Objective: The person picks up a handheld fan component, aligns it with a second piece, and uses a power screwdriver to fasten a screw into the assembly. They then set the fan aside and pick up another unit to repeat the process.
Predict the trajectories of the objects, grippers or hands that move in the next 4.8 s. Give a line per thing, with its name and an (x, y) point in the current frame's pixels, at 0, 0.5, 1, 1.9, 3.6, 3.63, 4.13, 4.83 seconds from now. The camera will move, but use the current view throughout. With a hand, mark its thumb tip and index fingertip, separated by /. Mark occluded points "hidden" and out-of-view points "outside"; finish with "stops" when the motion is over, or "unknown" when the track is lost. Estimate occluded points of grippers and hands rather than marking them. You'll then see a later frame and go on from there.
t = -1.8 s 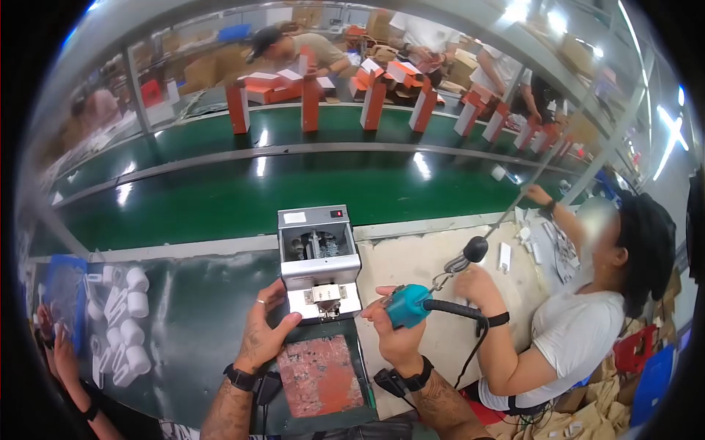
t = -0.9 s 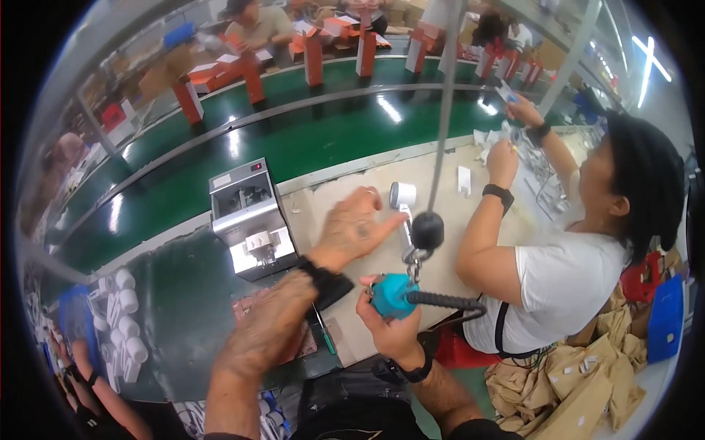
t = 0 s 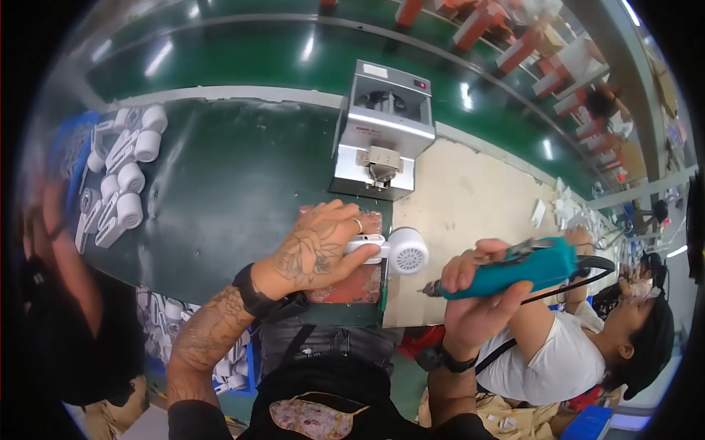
teal power screwdriver: (509, 271) (458, 137) (473, 183) (457, 205) (472, 237) (471, 237) (531, 316) (480, 181)
white handheld fan: (383, 250) (375, 252) (383, 250) (377, 251) (371, 251) (371, 251) (329, 238) (176, 167)
left hand: (370, 254)/(371, 229) (372, 269)/(376, 232) (372, 267)/(373, 234) (369, 267)/(368, 233) (365, 260)/(373, 233) (366, 260)/(375, 233) (303, 269)/(313, 246) (327, 171)/(330, 148)
right hand: (530, 289)/(481, 239) (435, 121)/(414, 123) (448, 180)/(420, 168) (426, 210)/(409, 203) (428, 245)/(416, 234) (424, 248)/(416, 237) (538, 333)/(499, 286) (457, 171)/(459, 165)

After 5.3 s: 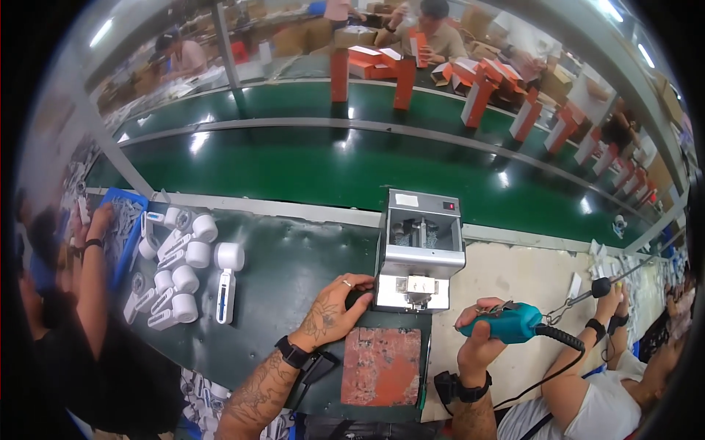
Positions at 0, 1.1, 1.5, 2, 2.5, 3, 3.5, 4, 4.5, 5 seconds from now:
teal power screwdriver: (507, 323) (508, 321) (517, 322) (520, 321) (518, 325) (518, 323) (513, 321) (494, 312) (483, 307) (485, 306)
left hand: (368, 296)/(370, 281) (348, 295)/(351, 281) (347, 293)/(352, 280) (349, 292)/(355, 278) (359, 295)/(360, 285) (356, 292)/(358, 288) (355, 296)/(352, 294) (352, 299)/(343, 297) (351, 302)/(340, 302) (354, 296)/(341, 300)
right hand: (481, 323)/(485, 301) (482, 319)/(489, 295) (491, 321)/(492, 295) (493, 320)/(493, 293) (494, 327)/(497, 302) (493, 324)/(493, 299) (488, 322)/(487, 298) (469, 312)/(478, 294) (460, 308)/(471, 293) (460, 308)/(475, 293)

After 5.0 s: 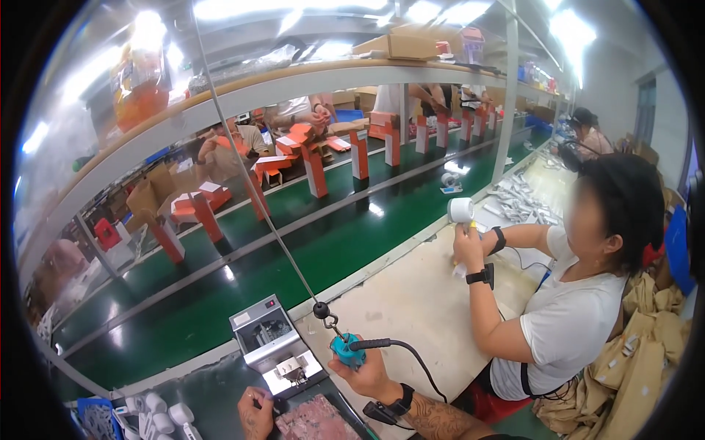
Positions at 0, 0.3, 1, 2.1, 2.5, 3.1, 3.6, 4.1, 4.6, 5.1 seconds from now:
teal power screwdriver: (348, 350) (348, 350) (346, 353) (380, 345) (376, 345) (376, 353) (365, 353) (443, 368) (444, 369) (399, 391)
white handheld fan: (463, 214) (463, 214) (463, 214) (463, 214) (463, 214) (463, 214) (463, 214) (463, 214) (397, 310) (336, 411)
left hand: (270, 398)/(264, 405) (271, 396)/(265, 405) (261, 391)/(254, 377) (260, 389)/(274, 387) (253, 389)/(271, 408) (262, 399)/(267, 402) (255, 391)/(264, 407) (367, 348)/(358, 339) (404, 321)/(388, 311) (345, 414)/(340, 403)
right hand: (327, 365)/(334, 346) (326, 366)/(334, 348) (325, 369)/(333, 349) (355, 357)/(357, 340) (345, 360)/(350, 338) (355, 368)/(356, 344) (339, 369)/(343, 343) (410, 388)/(410, 362) (421, 387)/(416, 363) (389, 407)/(367, 378)

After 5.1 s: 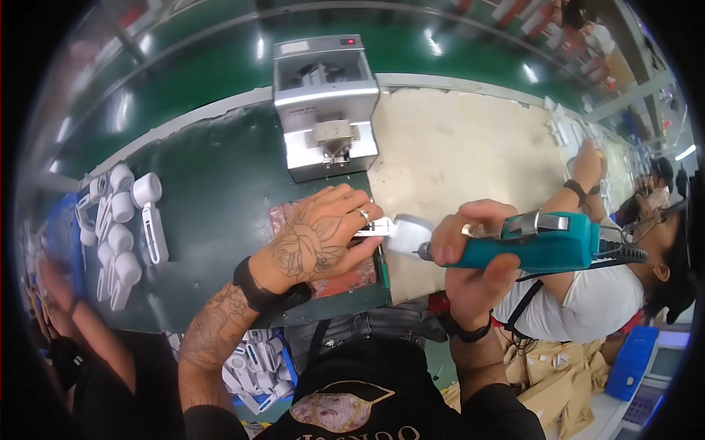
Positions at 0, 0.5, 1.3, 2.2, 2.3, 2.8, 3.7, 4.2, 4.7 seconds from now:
teal power screwdriver: (520, 244) (453, 204) (438, 195) (462, 156) (436, 112) (374, 89) (406, 146) (379, 94) (429, 179)
white handheld fan: (388, 230) (366, 241) (363, 241) (367, 234) (363, 218) (355, 218) stops
left hand: (373, 238)/(376, 218) (361, 246)/(358, 225) (361, 248)/(350, 228) (351, 239)/(347, 218) (352, 231)/(346, 204) (353, 234)/(345, 206) (352, 234)/(343, 208) (349, 233)/(343, 212) (347, 231)/(340, 218)
right hand: (510, 263)/(463, 200) (437, 230)/(396, 170) (404, 224)/(373, 164) (434, 176)/(396, 150) (399, 116)/(373, 110) (328, 105)/(330, 107) (359, 161)/(362, 164) (340, 90)/(340, 99) (400, 191)/(384, 165)

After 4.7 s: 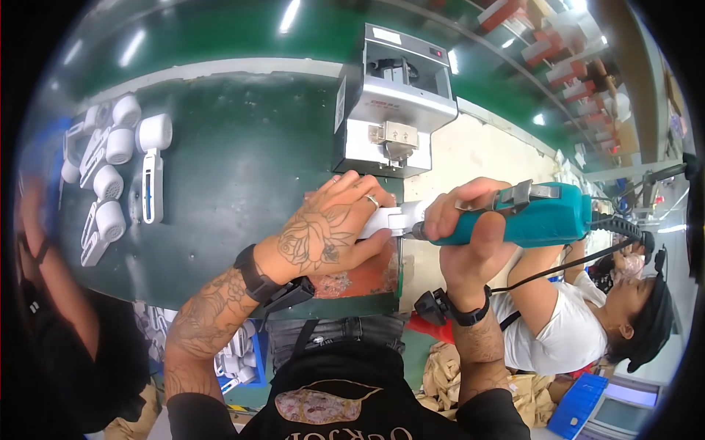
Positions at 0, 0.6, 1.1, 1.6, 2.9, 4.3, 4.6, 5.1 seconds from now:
teal power screwdriver: (512, 217) (494, 219) (568, 217) (503, 140) (483, 169) (488, 176) (488, 175) (472, 169)
white handheld fan: (392, 220) (385, 223) (309, 198) (158, 179) stops
left hand: (384, 234)/(376, 218) (383, 234)/(391, 204) (285, 237)/(289, 208) (246, 148)/(245, 112) (322, 167)/(306, 108) (342, 170)/(325, 105) (342, 170)/(325, 106) (326, 166)/(312, 107)
right hand: (498, 223)/(462, 188) (462, 219)/(444, 213) (572, 203)/(551, 179) (487, 131)/(481, 123) (451, 158)/(461, 144) (454, 169)/(460, 150) (461, 170)/(458, 149) (446, 167)/(449, 146)

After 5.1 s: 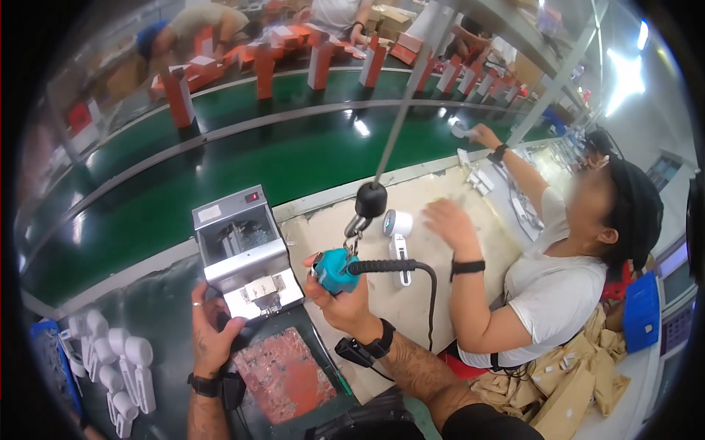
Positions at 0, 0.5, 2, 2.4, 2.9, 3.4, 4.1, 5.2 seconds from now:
teal power screwdriver: (335, 271) (364, 276) (282, 256) (280, 265) (333, 323) (322, 319) (290, 276) (350, 329)
white handheld fan: (399, 244) (399, 244) (310, 354) stops
left hand: (240, 321)/(208, 281) (245, 261)/(241, 258) (302, 361)/(296, 348) (300, 359)/(294, 347) (301, 361)/(296, 349) (301, 360)/(295, 348) (295, 359)/(288, 348) (298, 362)/(296, 341)
right hand: (304, 290)/(309, 261) (336, 292)/(342, 268) (246, 257)/(248, 257) (245, 269)/(251, 272) (303, 341)/(301, 315) (291, 335)/(298, 323) (246, 288)/(256, 289) (316, 356)/(311, 338)

